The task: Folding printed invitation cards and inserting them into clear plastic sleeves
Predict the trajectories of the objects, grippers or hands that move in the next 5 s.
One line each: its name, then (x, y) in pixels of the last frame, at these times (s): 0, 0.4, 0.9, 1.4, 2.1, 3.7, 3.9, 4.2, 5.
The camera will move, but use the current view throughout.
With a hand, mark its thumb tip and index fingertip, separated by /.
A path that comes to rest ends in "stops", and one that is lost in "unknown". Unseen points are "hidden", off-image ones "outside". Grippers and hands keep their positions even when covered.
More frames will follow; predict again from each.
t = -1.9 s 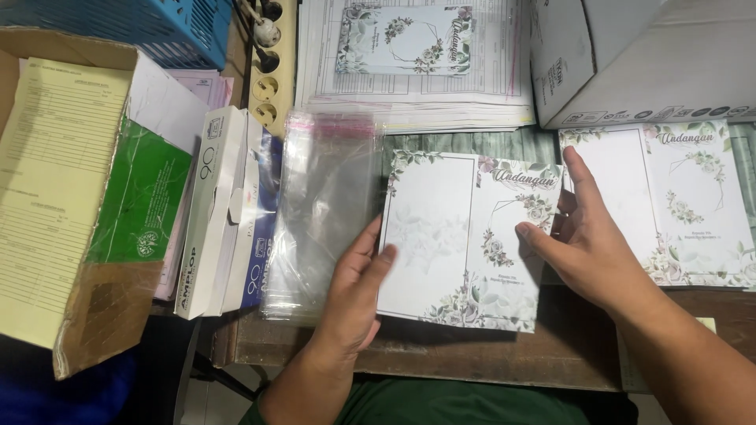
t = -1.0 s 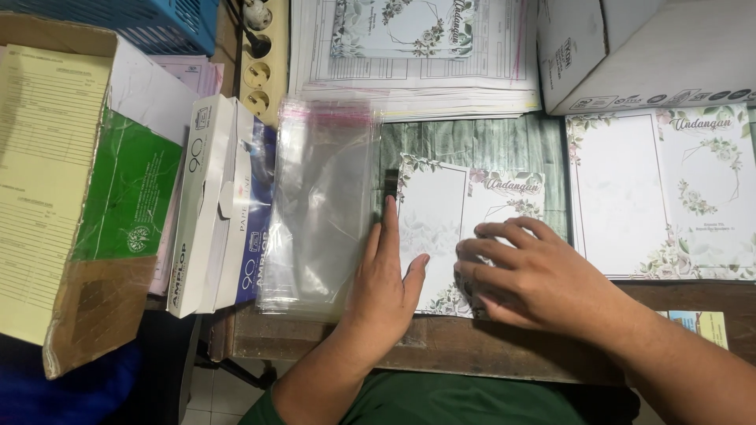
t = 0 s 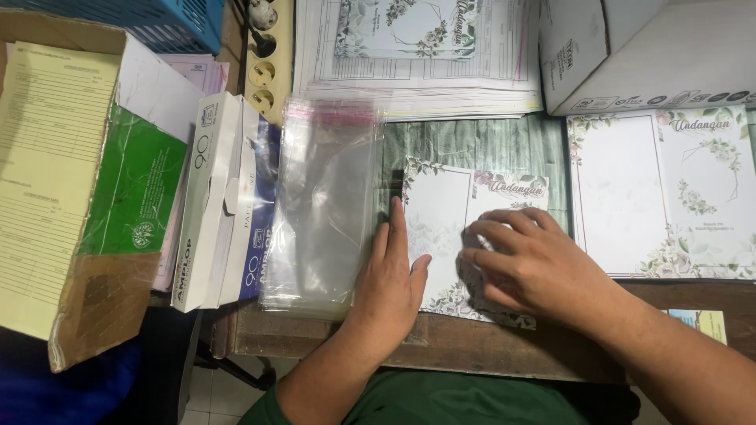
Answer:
floral invitation card: (472, 242) (470, 242) (472, 241) (472, 241) (471, 242) (670, 188) (655, 196) stops
left hand: (431, 258)/(395, 201) (433, 259)/(396, 201) (431, 258)/(396, 201) (432, 257)/(397, 200) (427, 259)/(400, 204) (448, 279)/(444, 230) (461, 284)/(462, 240) (471, 293)/(477, 255) (474, 301)/(482, 264)
right hand: (481, 284)/(465, 255) (483, 251)/(474, 213) (495, 270)/(464, 238) (495, 268)/(466, 237) (486, 255)/(473, 230) (724, 187)/(725, 174) (725, 189)/outside (734, 181)/outside (741, 176)/outside

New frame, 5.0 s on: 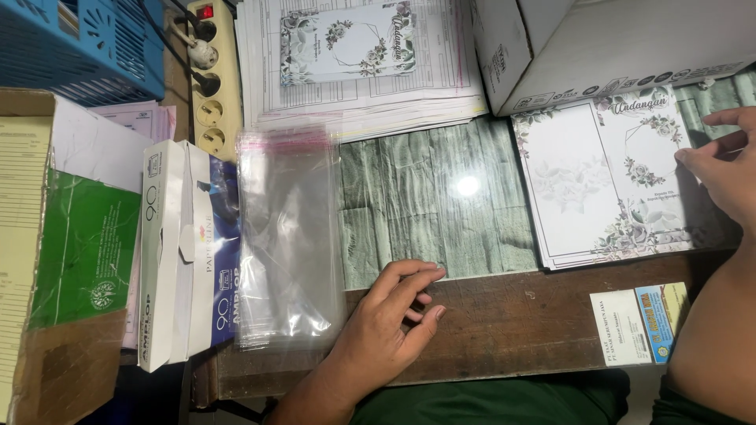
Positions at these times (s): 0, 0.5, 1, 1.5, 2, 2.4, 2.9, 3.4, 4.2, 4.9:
left hand: (440, 313)/(443, 276) (449, 316)/(452, 278) (557, 295)/(524, 204) (574, 264)/(551, 174) (581, 271)/(542, 172) (581, 269)/(546, 174) (581, 270)/(534, 171) stops
right hand: (681, 151)/(704, 120) (637, 141)/(656, 111) (698, 127)/(706, 119) (697, 136)/(698, 122) (690, 141)/(692, 122) (678, 226)/(707, 147) (656, 265)/(665, 169) (678, 265)/(696, 168) (704, 250)/(723, 175) (687, 258)/(709, 177)

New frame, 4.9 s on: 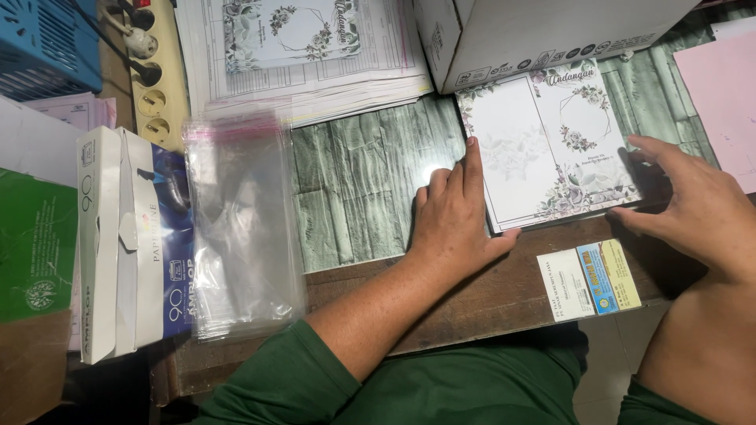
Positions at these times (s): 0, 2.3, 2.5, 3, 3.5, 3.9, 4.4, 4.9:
floral invitation card: (292, 33) (303, 18) (347, 152) (346, 187) (335, 188) (332, 186) (335, 196) (383, 189)
clear plastic sleeve: (295, 33) (297, 18) (340, 151) (362, 188) (362, 190) (356, 192) (345, 196) (349, 206)
left hand: (519, 234)/(471, 141) (369, 322)/(353, 326) (327, 318)/(268, 298) (283, 209)/(285, 205) (272, 207)/(267, 203) (276, 208)/(274, 203) (285, 211)/(283, 208) (259, 208)/(233, 172)
right hand: (617, 215)/(630, 139) (312, 11)/outside (409, 134)/(391, 106) (460, 183)/(451, 125) (477, 170)/(485, 140) (489, 141)/(488, 139) (479, 151)/(436, 160) (489, 166)/(460, 168)

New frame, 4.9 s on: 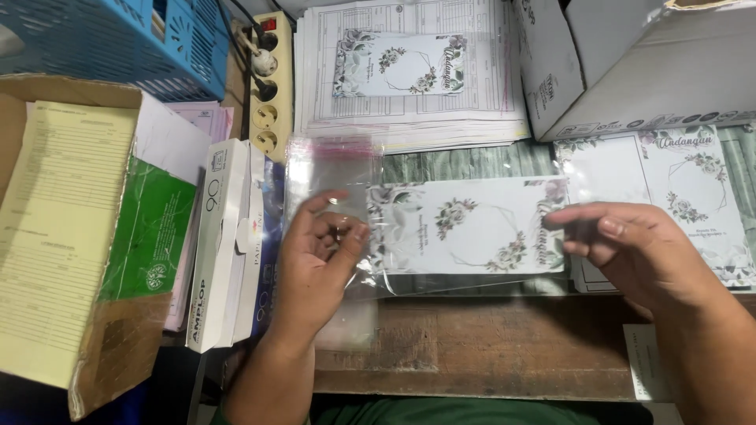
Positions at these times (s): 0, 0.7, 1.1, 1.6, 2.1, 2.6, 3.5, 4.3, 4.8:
floral invitation card: (467, 226) (555, 191) (542, 196) (523, 206) (511, 217) (503, 221) (517, 274) (544, 266) (491, 247)
clear plastic sleeve: (443, 242) (336, 207) (326, 236) (324, 249) (333, 234) (332, 238) stops
left hand: (365, 233)/(347, 197) (289, 281)/(258, 231) (341, 320)/(270, 265) (331, 342)/(228, 279) (357, 296)/(347, 278) (365, 295)/(333, 209) (513, 362)/(453, 237) (476, 408)/(489, 265) (402, 312)/(470, 264)
right hand: (597, 227)/(559, 221) (667, 194)/(659, 185) (646, 204)/(642, 190) (618, 206)/(606, 191) (592, 212)/(588, 198) (581, 219)/(572, 202) (595, 279)/(564, 213) (529, 291)/(523, 248) (588, 227)/(554, 191)

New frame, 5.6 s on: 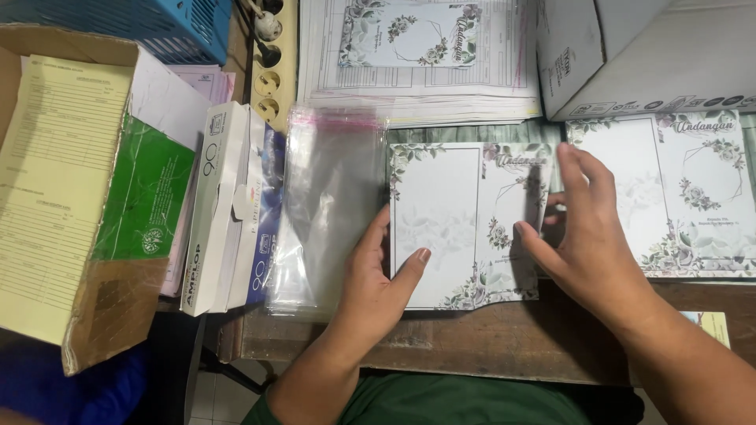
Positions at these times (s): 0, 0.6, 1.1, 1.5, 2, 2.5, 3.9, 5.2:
floral invitation card: (477, 227) (462, 220) (465, 218) (459, 218) (458, 219) (459, 216) (456, 218) (463, 216)
left hand: (425, 250)/(404, 203) (417, 243)/(384, 192) (417, 248)/(392, 194) (414, 251)/(390, 195) (411, 256)/(388, 204) (414, 252)/(391, 200) (413, 253)/(391, 201) (415, 247)/(382, 194)
right hand: (526, 232)/(561, 140) (492, 277)/(462, 240) (493, 280)/(457, 244) (487, 261)/(459, 217) (494, 254)/(460, 225) (494, 265)/(460, 244) (457, 205)/(456, 157) (484, 293)/(459, 263)

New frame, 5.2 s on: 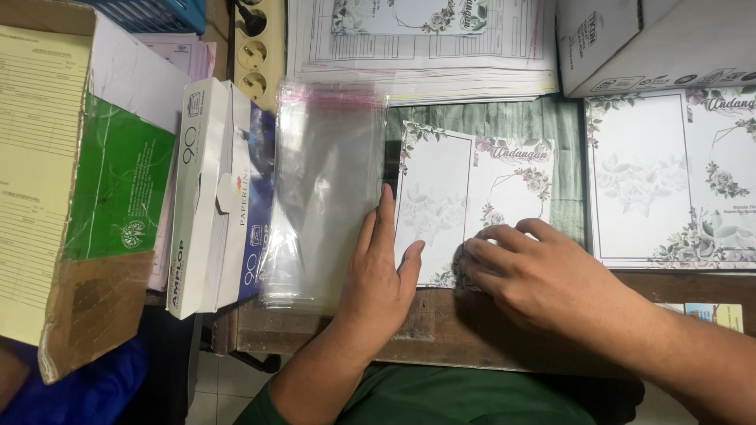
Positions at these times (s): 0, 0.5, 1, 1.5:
floral invitation card: (472, 210) (472, 212) (462, 182) (656, 199)
left hand: (420, 243)/(384, 186) (420, 244)/(392, 188) (406, 257)/(346, 211) (454, 294)/(416, 225)
right hand: (493, 291)/(466, 259) (490, 304)/(463, 281) (531, 181)/(592, 74) (750, 183)/outside

